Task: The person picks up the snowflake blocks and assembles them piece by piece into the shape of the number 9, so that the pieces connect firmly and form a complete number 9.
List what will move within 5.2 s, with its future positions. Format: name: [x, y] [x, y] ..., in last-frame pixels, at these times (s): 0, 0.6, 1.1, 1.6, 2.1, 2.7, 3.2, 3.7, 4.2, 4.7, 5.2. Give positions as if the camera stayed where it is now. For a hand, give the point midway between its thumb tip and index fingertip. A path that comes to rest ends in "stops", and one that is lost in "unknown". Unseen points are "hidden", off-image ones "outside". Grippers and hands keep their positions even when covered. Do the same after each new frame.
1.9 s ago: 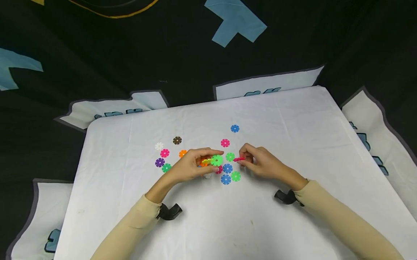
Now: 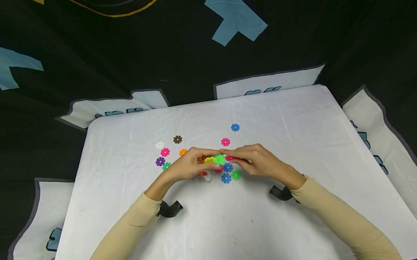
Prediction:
multicolored snowflake block chain: [210, 162] [212, 165] [207, 162] [206, 159] [206, 167] [207, 169] [207, 170] [206, 172] [207, 172] [203, 164] [202, 167]
pink snowflake block: [229, 157] [228, 160] [224, 156] [220, 156] [217, 153] [219, 153] [219, 152] [219, 154] [219, 156] [210, 147] [212, 152]
green snowflake block: [231, 156] [231, 156] [231, 156] [233, 159] [239, 157] [231, 155] [231, 153] [228, 157] [227, 159] [218, 146] [219, 152]
left hand: [217, 161] [221, 164] [216, 160] [213, 159] [209, 154] [211, 154] [210, 153] [214, 153] [214, 157] [207, 143] [210, 149]
right hand: [221, 160] [222, 157] [229, 154] [225, 161] [231, 158] [225, 156] [226, 156] [225, 158] [230, 160] [229, 151] [225, 172]

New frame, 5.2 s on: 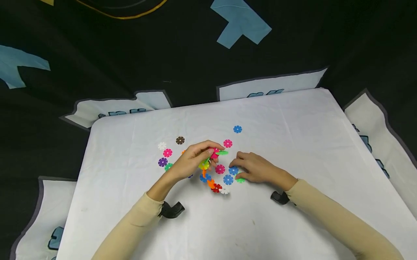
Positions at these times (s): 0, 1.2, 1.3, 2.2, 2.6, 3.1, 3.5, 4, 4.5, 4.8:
multicolored snowflake block chain: [205, 168] [210, 162] [210, 162] [210, 160] [211, 163] [202, 159] [199, 157] [195, 166] [198, 164] [203, 167]
pink snowflake block: [215, 153] [215, 158] [215, 159] [214, 157] [213, 161] [206, 154] [201, 155] [195, 154] hidden hidden
green snowflake block: [222, 153] [224, 159] [224, 159] [224, 159] [223, 163] [216, 154] [212, 155] [208, 156] [206, 152] hidden
blue snowflake block: [233, 170] [237, 154] [237, 155] [233, 158] [231, 163] [226, 152] [221, 153] [216, 155] [213, 148] [217, 147]
left hand: [214, 150] [220, 160] [220, 160] [219, 160] [220, 164] [214, 154] [209, 155] [205, 152] [206, 146] [210, 148]
right hand: [227, 173] [230, 156] [230, 157] [226, 159] [225, 164] [236, 148] [228, 145] [225, 146] [226, 146] [223, 147]

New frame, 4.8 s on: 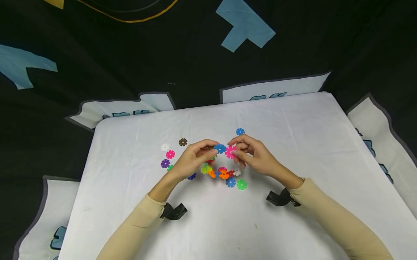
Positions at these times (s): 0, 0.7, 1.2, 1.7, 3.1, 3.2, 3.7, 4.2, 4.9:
multicolored snowflake block chain: [207, 169] [211, 166] [216, 164] [218, 166] [206, 175] stops
blue snowflake block: [220, 149] [220, 152] [221, 155] [221, 161] [210, 161] [210, 162] [211, 164] [209, 160] [211, 161]
pink snowflake block: [231, 152] [232, 152] [232, 156] [232, 162] [220, 159] stops
blue snowflake block: [240, 131] [240, 131] [240, 131] [240, 131] [236, 137] [237, 138] [238, 137] [233, 157] [232, 159]
left hand: [213, 150] [215, 154] [215, 158] [217, 163] stops
right hand: [226, 150] [226, 148] [224, 155] [225, 162] [232, 138] [233, 139] [231, 139] [230, 157] [227, 161]

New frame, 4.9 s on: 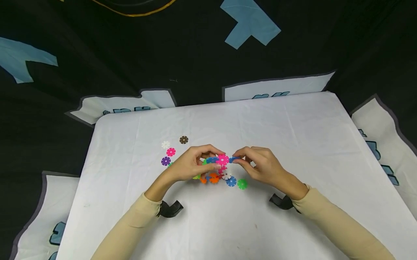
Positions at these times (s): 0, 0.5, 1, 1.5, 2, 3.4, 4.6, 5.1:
multicolored snowflake block chain: [204, 175] [204, 175] [206, 175] [199, 175] [194, 175] [196, 179] [203, 179] [203, 182]
blue snowflake block: [212, 160] [212, 160] [214, 160] [204, 158] [200, 154] [205, 157] hidden hidden
pink snowflake block: [223, 160] [223, 161] [225, 162] [214, 158] [210, 155] [215, 157] hidden hidden
blue snowflake block: [234, 158] [231, 160] [232, 161] [223, 156] [220, 154] [225, 157] stops
green snowflake block: [242, 183] [242, 183] [242, 183] [242, 183] [244, 182] [238, 157] stops
left hand: [216, 162] [217, 162] [220, 163] [213, 159] [211, 157] [218, 160] [217, 153] [218, 156]
right hand: [229, 161] [227, 161] [230, 161] [235, 174] [236, 184] [230, 158] [229, 158] [233, 159]

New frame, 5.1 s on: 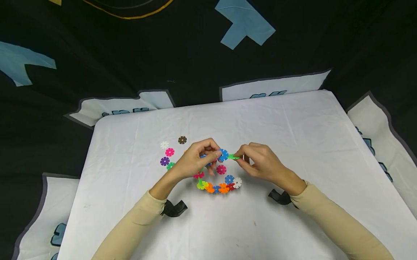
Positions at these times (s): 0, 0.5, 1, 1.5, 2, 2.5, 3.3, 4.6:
multicolored snowflake block chain: [201, 181] [202, 180] [202, 185] [182, 177] [188, 177] [198, 174] [209, 171] [185, 172]
pink snowflake block: [199, 175] [200, 174] [201, 184] [180, 174] hidden hidden hidden [181, 170]
blue snowflake block: hidden hidden [205, 168] [190, 163] hidden hidden hidden hidden
pink snowflake block: hidden [213, 161] [212, 161] [205, 160] [198, 158] [203, 157] [207, 157] hidden
blue snowflake block: [223, 155] [222, 155] [220, 154] [205, 155] [206, 157] [211, 157] [215, 156] hidden
green snowflake block: [233, 157] [231, 157] [228, 154] [213, 160] [214, 162] [221, 158] [225, 158] [203, 150]
magenta snowflake block: [221, 170] [221, 170] [221, 170] [221, 170] [228, 161] [229, 159] [232, 155] [210, 147]
blue snowflake block: [229, 179] [229, 179] [229, 179] [229, 179] [229, 179] [229, 179] [229, 179] [237, 171]
left hand: [215, 155] [215, 157] [217, 150] [206, 155] [210, 161] [217, 159] [221, 158] [203, 146]
right hand: [230, 158] [231, 160] [225, 155] [217, 170] [225, 162] [229, 159] [229, 155] [231, 172]

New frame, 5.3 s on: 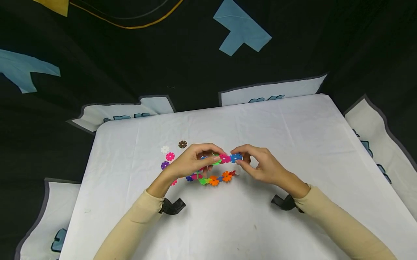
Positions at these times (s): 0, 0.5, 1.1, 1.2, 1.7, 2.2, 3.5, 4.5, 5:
multicolored snowflake block chain: [201, 176] [205, 173] [208, 173] [209, 173] [206, 175] [207, 177] [190, 188] [185, 188] [200, 184]
pink snowflake block: hidden hidden hidden hidden hidden hidden [189, 190] [184, 189] [199, 184]
green snowflake block: [211, 157] [217, 160] hidden hidden hidden hidden [210, 160] [199, 164] [209, 163]
magenta snowflake block: [225, 158] [225, 156] [225, 157] [225, 158] [225, 158] [226, 162] [218, 157] [206, 161] [216, 162]
blue snowflake block: [236, 157] [236, 155] [236, 157] [236, 158] [234, 159] [235, 163] [226, 162] [213, 167] [225, 166]
white snowflake block: hidden hidden hidden hidden hidden hidden hidden [224, 159] [237, 165]
left hand: [217, 159] [217, 156] [218, 158] [218, 158] [217, 160] [217, 164] [214, 160] [207, 168] [222, 167]
right hand: [229, 158] [230, 155] [227, 158] [228, 158] [226, 159] [226, 161] [228, 152] [220, 157] [231, 166]

